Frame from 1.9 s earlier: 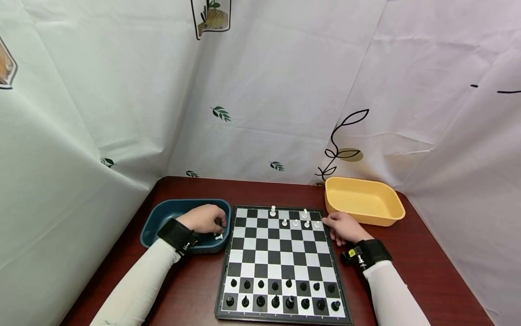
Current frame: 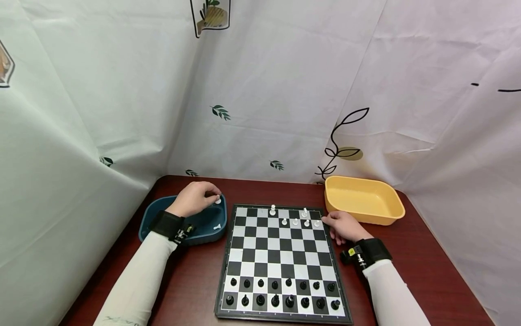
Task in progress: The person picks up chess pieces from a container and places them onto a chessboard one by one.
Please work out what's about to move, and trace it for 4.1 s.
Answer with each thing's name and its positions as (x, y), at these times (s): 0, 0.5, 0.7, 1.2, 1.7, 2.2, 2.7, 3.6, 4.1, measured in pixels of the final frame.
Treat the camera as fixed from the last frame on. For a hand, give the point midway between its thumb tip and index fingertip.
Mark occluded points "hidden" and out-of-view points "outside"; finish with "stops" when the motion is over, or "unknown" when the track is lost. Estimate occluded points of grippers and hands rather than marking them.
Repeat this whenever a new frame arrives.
white chess bishop: (218, 200) (229, 196) (236, 196) (259, 196) (267, 204) (263, 213) stops
left hand: (219, 197) (230, 193) (238, 194) (262, 194) (271, 202) (267, 210) (266, 209) (241, 196) (214, 207)

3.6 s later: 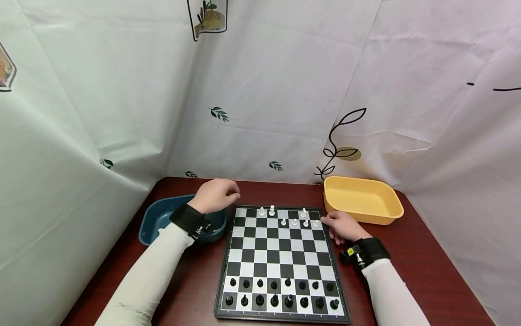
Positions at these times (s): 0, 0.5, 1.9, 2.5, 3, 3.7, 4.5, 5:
left hand: (240, 197) (213, 208) (184, 241) (188, 233) (199, 222) (206, 213) (211, 203) (218, 198)

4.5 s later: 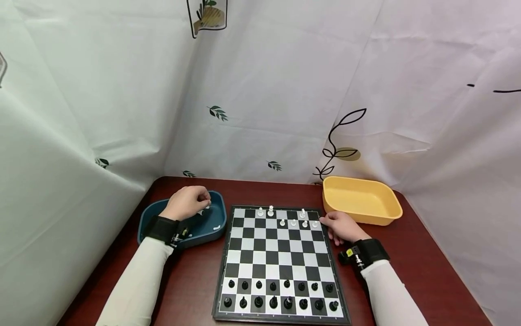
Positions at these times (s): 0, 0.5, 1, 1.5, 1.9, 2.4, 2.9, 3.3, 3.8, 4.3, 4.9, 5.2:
white chess rook: (208, 206) (214, 201) (233, 200) (264, 196) (288, 198) (302, 204) (313, 209) (313, 213) stops
left hand: (209, 203) (216, 198) (234, 197) (267, 193) (292, 197) (308, 202) (317, 209) (317, 213) (317, 215) (317, 214) (311, 201) (298, 190)

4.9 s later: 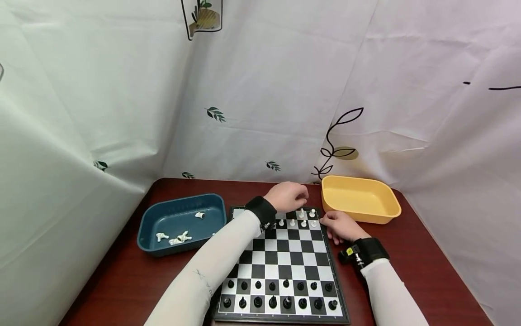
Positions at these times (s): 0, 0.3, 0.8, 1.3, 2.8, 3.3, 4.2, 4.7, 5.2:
white chess knight: (199, 215) (199, 215) (199, 215) (199, 215) (199, 215) hidden hidden hidden (204, 200)
left hand: (309, 201) (296, 190) (265, 184) (238, 186) (200, 212) (205, 216) (197, 220) (198, 214) (205, 201)

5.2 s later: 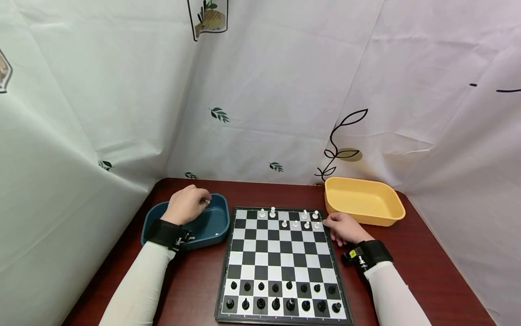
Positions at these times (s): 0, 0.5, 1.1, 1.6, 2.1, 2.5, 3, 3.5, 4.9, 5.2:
white chess knight: (207, 200) (211, 192) (236, 195) (247, 201) (255, 208) (253, 210) stops
left hand: (208, 201) (214, 192) (241, 198) (253, 204) (260, 214) (258, 217) (257, 216) (257, 215) (209, 210) (200, 221)

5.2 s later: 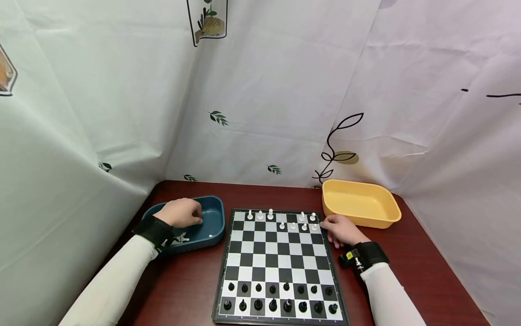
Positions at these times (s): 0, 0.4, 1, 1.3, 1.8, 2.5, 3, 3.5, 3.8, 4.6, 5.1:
tall white chess piece: hidden hidden hidden hidden hidden hidden hidden (213, 202) (223, 201) (262, 197) (279, 205)
left hand: (199, 222) (183, 229) (184, 241) (186, 245) (189, 238) (196, 221) (204, 209) (218, 199) (228, 198) (266, 196) (285, 204)

